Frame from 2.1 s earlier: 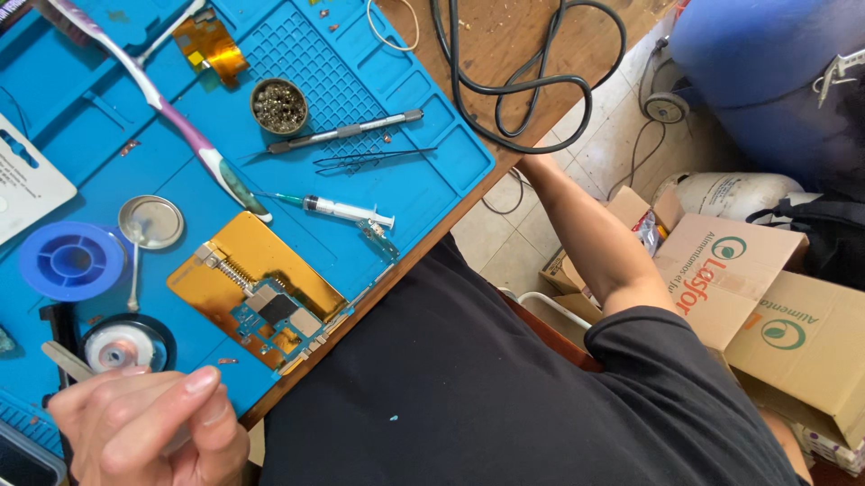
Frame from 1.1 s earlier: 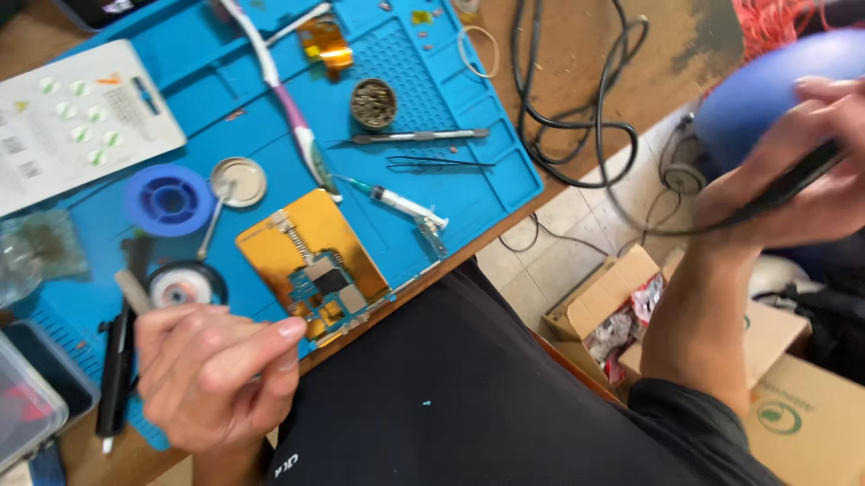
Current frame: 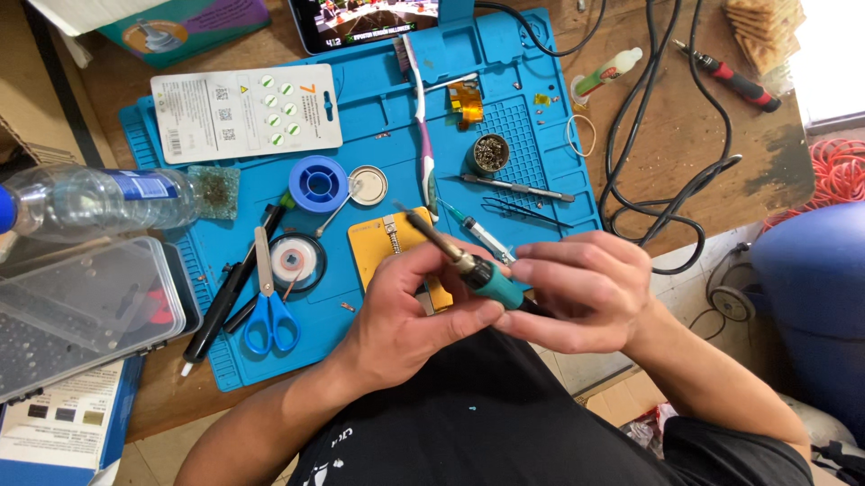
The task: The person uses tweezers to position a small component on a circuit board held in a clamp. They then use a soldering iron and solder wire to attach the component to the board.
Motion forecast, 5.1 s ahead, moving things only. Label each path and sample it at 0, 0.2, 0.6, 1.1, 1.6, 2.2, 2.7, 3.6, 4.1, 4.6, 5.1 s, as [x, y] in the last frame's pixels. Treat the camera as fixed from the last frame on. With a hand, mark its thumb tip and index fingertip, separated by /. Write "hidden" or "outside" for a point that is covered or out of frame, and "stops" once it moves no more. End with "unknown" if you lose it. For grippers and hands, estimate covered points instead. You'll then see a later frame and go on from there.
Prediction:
soldering iron with teal grip: [495, 285] [470, 271] [521, 307] [695, 174] [595, 163] [554, 156] [526, 150] [541, 150] [573, 155] [588, 162] [557, 159]
left hand: [497, 305]/[491, 277] [477, 291]/[472, 259] [525, 327]/[522, 291] [480, 259]/[479, 220] [490, 190]/[489, 137] [488, 197]/[487, 144] stops
right hand: [517, 295]/[503, 317] [622, 317]/[630, 329] [547, 352]/[540, 272] [698, 214]/[708, 172] [619, 177]/[609, 154] [567, 169]/[561, 152] [512, 165]/[532, 139] [539, 159]/[550, 136] [584, 158]/[588, 142] [594, 170]/[602, 150] [562, 172]/[570, 151]

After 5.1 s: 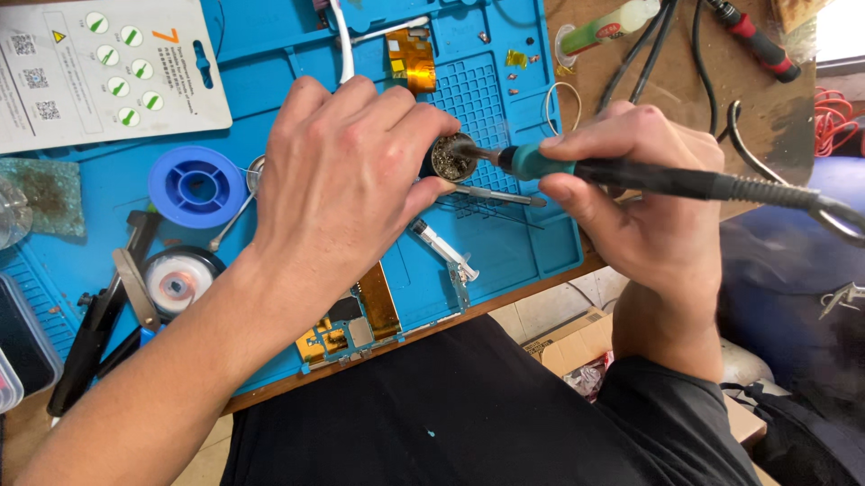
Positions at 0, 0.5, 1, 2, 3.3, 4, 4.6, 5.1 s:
soldering iron with teal grip: [541, 162] [538, 166] [543, 154] [545, 160] [665, 201] [550, 212] [568, 196] [563, 254]
blue spool of solder wire: [197, 188] [197, 188] [197, 188] [197, 188] [197, 188] [197, 188] [163, 221] [276, 351]
left hand: [445, 188]/[441, 127] [451, 183]/[439, 135] [450, 180]/[430, 132] [451, 181]/[433, 132] [403, 191]/[405, 92] [176, 278]/[145, 239] [224, 226]/[109, 190] [308, 372]/[269, 326]
right hand: [546, 185]/[557, 149] [521, 190]/[544, 156] [523, 172]/[562, 147] [512, 163]/[572, 162] [694, 204]/[668, 178] [559, 233]/[571, 194] [586, 226]/[595, 186] [587, 273]/[572, 238]

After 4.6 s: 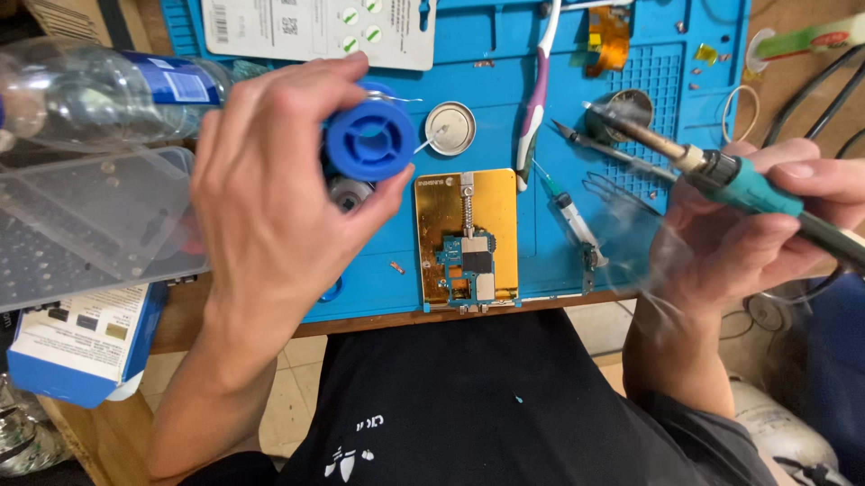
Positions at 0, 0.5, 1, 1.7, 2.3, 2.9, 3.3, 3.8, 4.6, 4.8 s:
soldering iron with teal grip: [757, 190] [718, 252] [662, 279] [634, 258] [632, 256] [631, 257] [629, 260] [631, 259] [628, 278] [627, 277]
blue spool of solder wire: [369, 138] [422, 275] [415, 285] [438, 283] stops
left hand: [408, 156]/[352, 98] [445, 304]/[420, 255] [447, 323]/[408, 276] [473, 309]/[431, 276] [474, 307]/[432, 272] [475, 309]/[431, 274] [476, 310]/[431, 274] stops
right hand: [781, 221]/[788, 186] [748, 275]/[731, 239] [687, 292]/[688, 265] [661, 269]/[658, 243] [657, 268]/[655, 241] [655, 269]/[655, 239] [652, 270]/[652, 240] [654, 270]/[654, 241] [643, 294]/[644, 280] [644, 295]/[645, 280]

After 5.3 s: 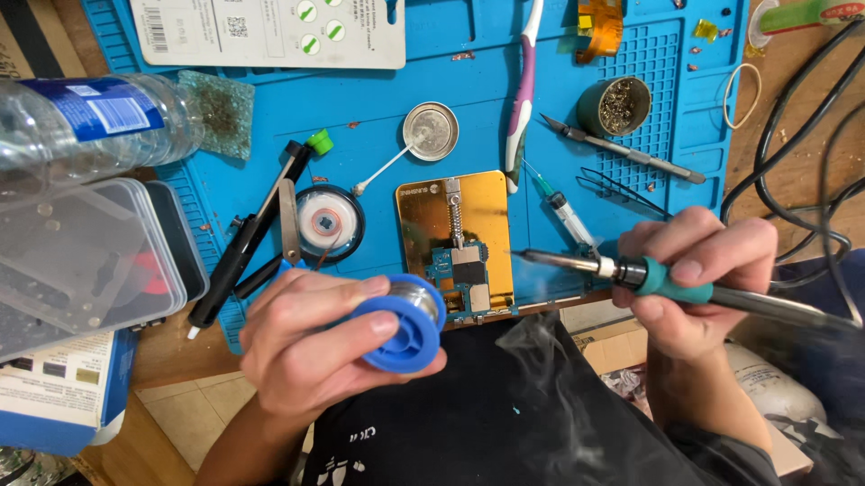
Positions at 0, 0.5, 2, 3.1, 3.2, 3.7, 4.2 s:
soldering iron with teal grip: [670, 282] [640, 300] [615, 292] [609, 288] [609, 288] [605, 282] [603, 281]
blue spool of solder wire: [400, 325] [370, 287] [371, 288] [372, 293] stops
left hand: [448, 353]/[385, 320] [410, 328]/[351, 287] [414, 334]/[361, 285] [414, 342]/[363, 288] [414, 343]/[364, 288] stops
right hand: [644, 303]/[697, 276] [629, 319]/[643, 280] [614, 310]/[623, 280] [605, 307]/[608, 275] [606, 308]/[606, 272] [601, 299]/[613, 270] [596, 298]/[615, 272]

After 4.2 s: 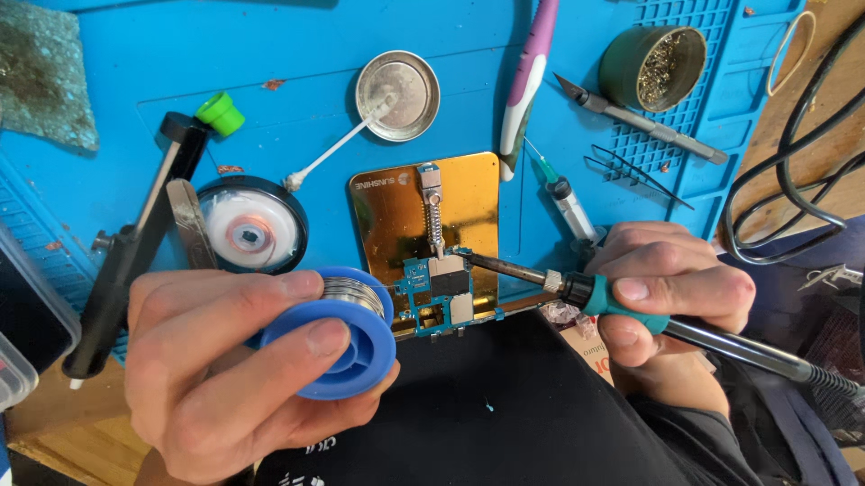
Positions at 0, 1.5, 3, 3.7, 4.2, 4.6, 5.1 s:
soldering iron with teal grip: [626, 302] [617, 309] [612, 311] [612, 314] stops
blue spool of solder wire: [334, 336] [336, 331] [329, 170] [299, 144] stops
black tweezers: [638, 175] [638, 175] [638, 175] [638, 175] [638, 175] [652, 193] [731, 181]
left hand: [393, 378]/[319, 333] [390, 380]/[326, 332] [372, 214]/[330, 145] [375, 277]/[368, 249] [607, 159]/[604, 198] [628, 128]/[599, 166] [677, 122]/[666, 165]
right hand: [616, 324]/[641, 292] [610, 327]/[632, 298] [598, 323]/[618, 300] [596, 328]/[616, 304] [595, 331]/[608, 302] stops

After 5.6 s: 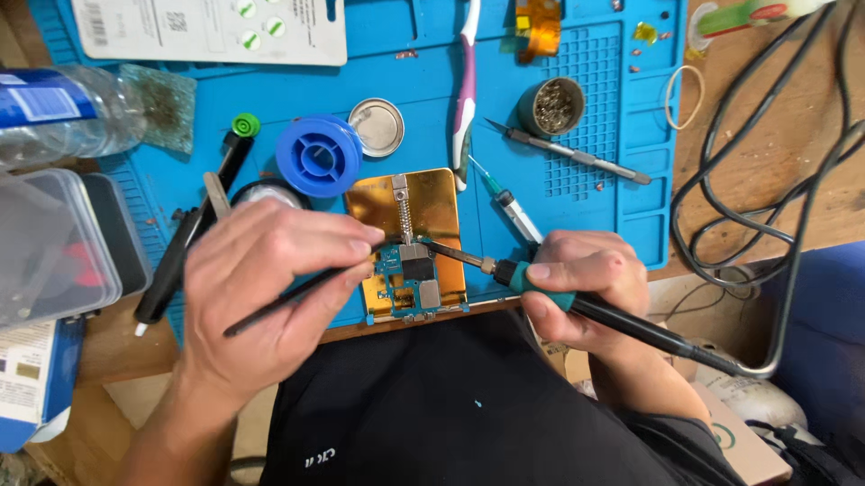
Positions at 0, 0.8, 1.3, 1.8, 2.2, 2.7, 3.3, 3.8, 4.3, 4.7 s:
black tweezers: [300, 293] [328, 313] [332, 312] [336, 312] stops
left hand: [370, 261]/[363, 256] [390, 244]/[384, 236] [392, 239]/[387, 234] [391, 232]/[390, 234] [392, 235]/[389, 234] [391, 232]/[389, 232] [393, 231]/[389, 234] [392, 228]/[388, 234] stops

